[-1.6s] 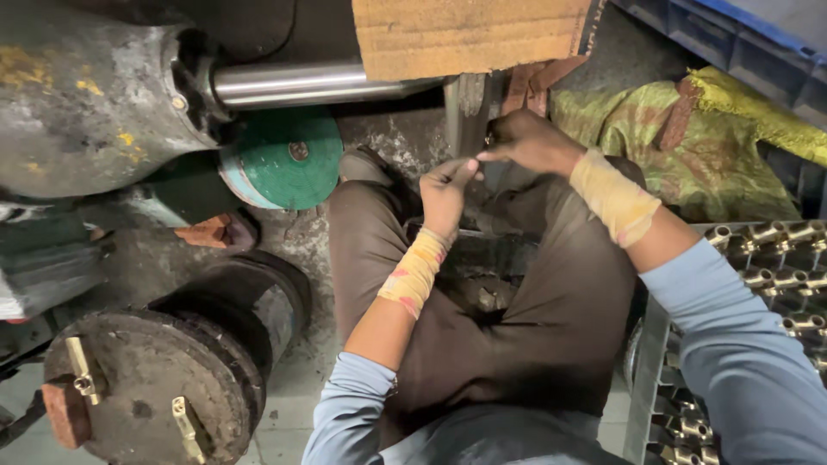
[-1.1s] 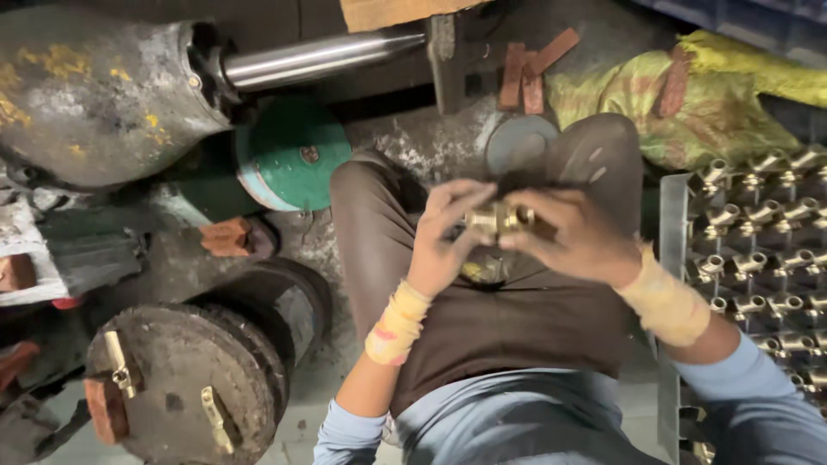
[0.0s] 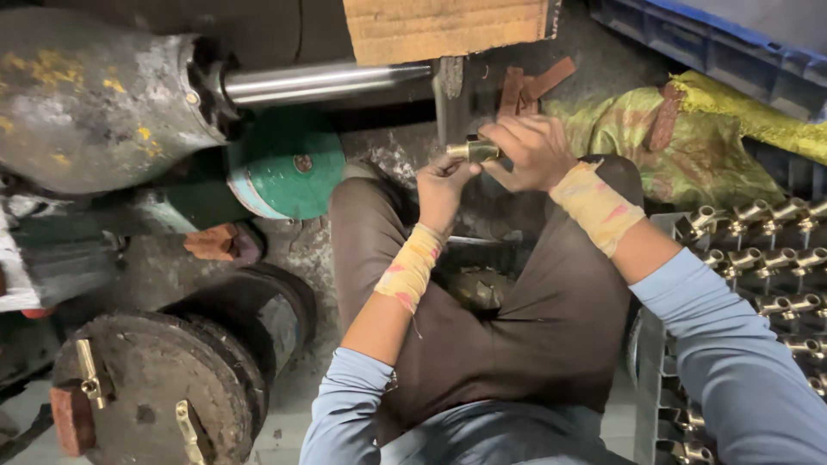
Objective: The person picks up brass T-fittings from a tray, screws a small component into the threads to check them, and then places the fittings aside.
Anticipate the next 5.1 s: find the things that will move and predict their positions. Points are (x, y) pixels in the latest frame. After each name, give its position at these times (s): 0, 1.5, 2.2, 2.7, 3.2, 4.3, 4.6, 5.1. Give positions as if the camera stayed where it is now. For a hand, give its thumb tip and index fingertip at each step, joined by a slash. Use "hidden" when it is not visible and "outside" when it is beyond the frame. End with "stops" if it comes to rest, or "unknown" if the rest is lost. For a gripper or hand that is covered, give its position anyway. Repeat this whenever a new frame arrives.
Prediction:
brass T-fitting: (476, 151) outside hidden hidden hidden hidden hidden hidden
brass T-fitting: hidden hidden hidden outside (533, 179) (495, 164) (547, 225) (548, 215)
left hand: (476, 167)/(476, 155) (544, 209)/(547, 208) (489, 165)/(492, 174) (503, 187)/(507, 193) (518, 197)/(519, 183) (479, 173)/(480, 174) (527, 221)/(521, 199) (542, 228)/(525, 217)
right hand: (482, 162)/(485, 133) outside outside outside (544, 193)/(553, 165) (493, 152)/(491, 175) (556, 196)/(520, 232) (549, 232)/(570, 198)

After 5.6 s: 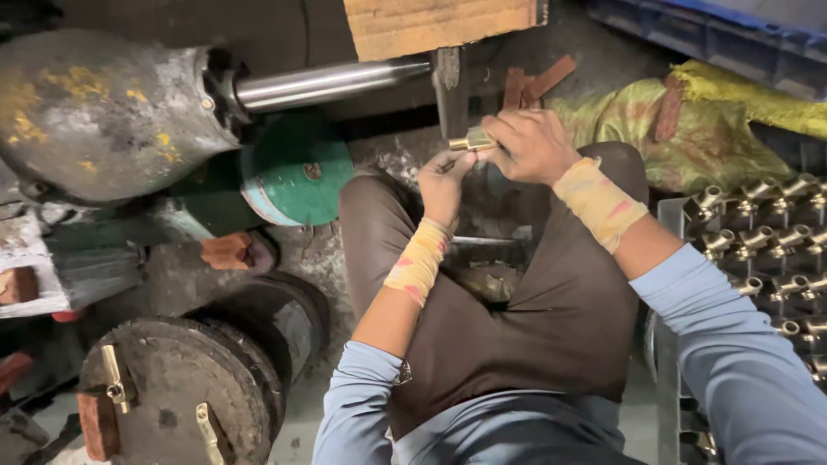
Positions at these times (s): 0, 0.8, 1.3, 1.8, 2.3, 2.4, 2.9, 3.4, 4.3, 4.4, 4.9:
brass T-fitting: (477, 141) (582, 241) hidden hidden hidden hidden hidden hidden hidden hidden hidden
brass T-fitting: (778, 357) (778, 357) (778, 357) (778, 357) (778, 357) (778, 359) (572, 248) (471, 152) (475, 168) (485, 175) (510, 236)
left hand: (473, 157)/(474, 153) (575, 236)/(556, 225) (511, 209)/(501, 213) (490, 209)/(475, 214) (523, 223)/(512, 220) (525, 229)/(519, 222) (537, 260)/(542, 238) (474, 165)/(474, 155) (476, 186)/(477, 186) (476, 201)/(474, 190) (507, 249)/(494, 223)
right hand: (479, 154)/(488, 127) (572, 267)/(574, 219) outside unknown

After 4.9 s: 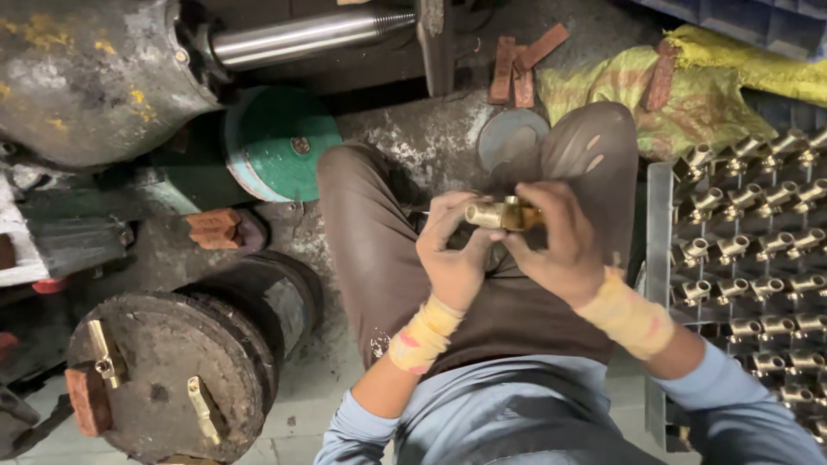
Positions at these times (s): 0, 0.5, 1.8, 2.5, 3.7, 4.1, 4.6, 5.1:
brass T-fitting: (503, 214) (456, 123) (490, 165) (796, 332) hidden hidden hidden hidden
brass T-fitting: outside outside outside outside (609, 188) (477, 115) (468, 121) (512, 172)
left hand: (499, 228)/(486, 201) (467, 137)/(466, 130) (473, 178)/(470, 173) (556, 190)/(556, 188) (535, 206)/(540, 191) (476, 130)/(478, 117) (465, 135)/(470, 142) (484, 176)/(476, 154)
right hand: (497, 234)/(514, 182) (475, 132)/(467, 102) (509, 176)/(496, 170) (756, 322)/(802, 316) (616, 209)/(608, 186) (492, 120)/(491, 93) (473, 127)/(489, 117) (508, 141)/(489, 184)

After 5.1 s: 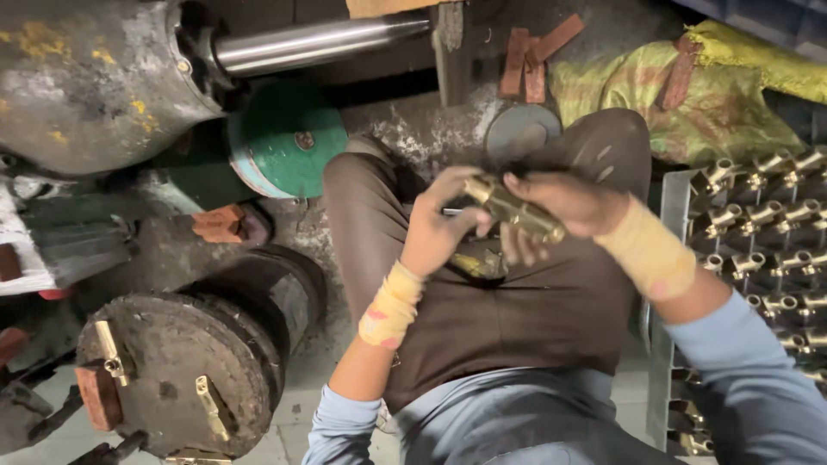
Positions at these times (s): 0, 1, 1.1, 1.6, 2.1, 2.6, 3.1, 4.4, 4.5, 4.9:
brass T-fitting: (513, 211) (475, 132) (476, 128) (500, 206) (657, 264) (644, 313) (657, 311) stops
brass T-fitting: outside outside outside outside outside outside outside (472, 124) (472, 126) (475, 145)
left hand: (484, 213)/(477, 190) (466, 147)/(468, 146) (464, 141)/(467, 143) (523, 215)/(511, 202) (705, 297)/(698, 267) (587, 207)/(580, 192) (544, 199)/(543, 188) (477, 143)/(478, 152) (476, 143)/(478, 155) (484, 158)/(488, 164)
right hand: (510, 177)/(490, 217) (474, 149)/(482, 123) (474, 140)/(477, 127) (545, 217)/(528, 230) (759, 313)/(819, 300) (732, 350)/(760, 342) outside (486, 136)/(490, 115) (485, 139)/(498, 119) (486, 154)/(489, 153)

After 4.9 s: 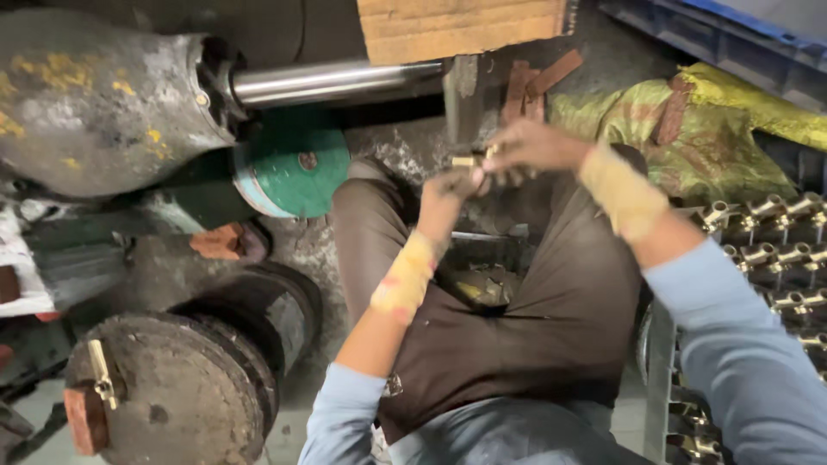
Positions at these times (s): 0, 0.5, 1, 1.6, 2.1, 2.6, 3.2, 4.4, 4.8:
brass T-fitting: (476, 160) (542, 220) (485, 142) (475, 121) (481, 154) (791, 324) outside hidden hidden
brass T-fitting: (769, 330) (769, 330) (769, 330) (769, 330) (769, 330) (769, 330) (769, 330) (544, 185) (506, 145)
left hand: (482, 171)/(485, 177) (514, 239)/(520, 201) (498, 164)/(494, 152) (477, 143)/(477, 153) (464, 166)/(474, 169) (600, 272)/(597, 260) (533, 209)/(529, 202) (566, 224)/(567, 207) (518, 163)/(523, 160)
right hand: (484, 167)/(486, 166) (527, 248)/(516, 218) (503, 146)/(503, 114) (479, 132)/(493, 122) (480, 171)/(485, 162) (716, 326)/(698, 302) (795, 370)/outside (596, 222)/(613, 192) (535, 161)/(541, 137)

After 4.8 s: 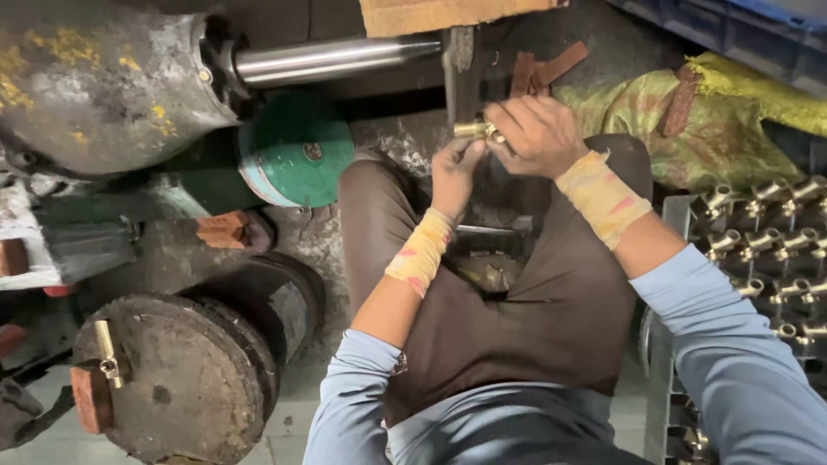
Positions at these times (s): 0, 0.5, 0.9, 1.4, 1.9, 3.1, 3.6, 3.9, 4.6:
brass T-fitting: (479, 130) (491, 144) (511, 201) (508, 186) (483, 117) (752, 269) (798, 326) (789, 334) hidden
brass T-fitting: (796, 326) (796, 326) (796, 326) (796, 326) (796, 326) (796, 326) (796, 326) (796, 326) outside
left hand: (482, 142)/(488, 140) (487, 154)/(493, 168) (492, 208)/(492, 170) (514, 204)/(501, 177) (483, 131)/(486, 139) (544, 178)/(549, 176) (542, 155)/(535, 162) (518, 153)/(515, 161) (526, 162)/(529, 171)
right hand: (489, 134)/(493, 108) (492, 147)/(503, 149) (522, 217)/(512, 186) (517, 183)/(530, 138) (493, 124)/(501, 103) (784, 288)/(814, 259) (806, 345)/outside (826, 350)/outside outside

